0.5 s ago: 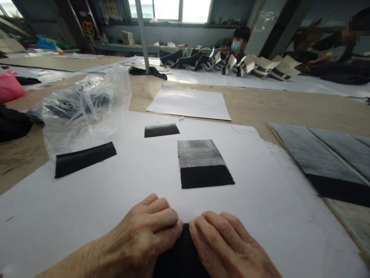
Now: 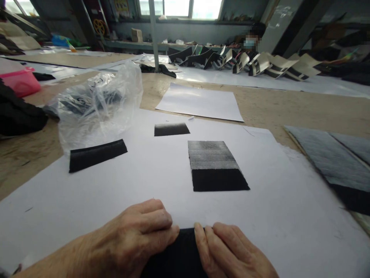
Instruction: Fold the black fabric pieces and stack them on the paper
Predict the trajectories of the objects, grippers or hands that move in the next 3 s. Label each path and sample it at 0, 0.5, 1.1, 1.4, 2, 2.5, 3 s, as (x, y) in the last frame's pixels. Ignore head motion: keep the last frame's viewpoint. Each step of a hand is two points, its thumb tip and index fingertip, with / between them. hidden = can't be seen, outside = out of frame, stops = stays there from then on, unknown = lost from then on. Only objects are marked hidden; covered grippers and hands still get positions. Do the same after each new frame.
black fabric piece: (176, 255) (177, 250) (163, 255) (159, 257) (155, 257) (150, 257) (145, 263)
left hand: (167, 241)/(175, 247) (175, 248)/(166, 261) (148, 240)/(158, 248) (153, 244)/(150, 260) (140, 241)/(152, 242) (121, 262)/(139, 253) outside/(140, 262)
right hand: (210, 241)/(195, 233) (196, 237)/(184, 238) (187, 236)/(170, 231) (179, 232)/(169, 241) (173, 236)/(158, 234) (168, 236)/(150, 227) (155, 239)/(148, 232)

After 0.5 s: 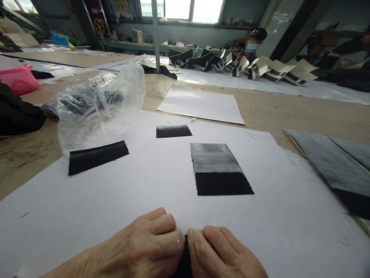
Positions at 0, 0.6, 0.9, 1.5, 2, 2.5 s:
black fabric piece: (184, 259) (170, 264) (165, 266) (161, 265) (156, 267) (151, 273)
left hand: (183, 257)/(172, 270) (154, 248)/(164, 256) (160, 252)/(156, 268) (145, 249)/(157, 249) (126, 273)/(144, 262) outside/(145, 271)
right hand: (204, 244)/(190, 245) (194, 243)/(176, 238) (185, 239)/(174, 248) (179, 243)/(163, 241) (174, 243)/(155, 234) (161, 247)/(153, 239)

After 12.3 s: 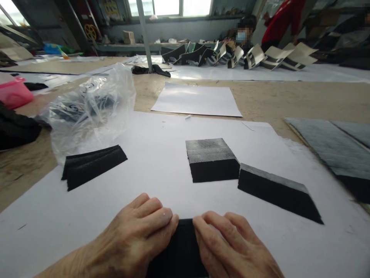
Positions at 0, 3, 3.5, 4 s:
black fabric piece with glued edge: (179, 249) (127, 248) (130, 238) (126, 242)
left hand: (170, 235)/(181, 222) (120, 227)/(134, 233) (116, 266)/(138, 243) (116, 273)/(137, 243)

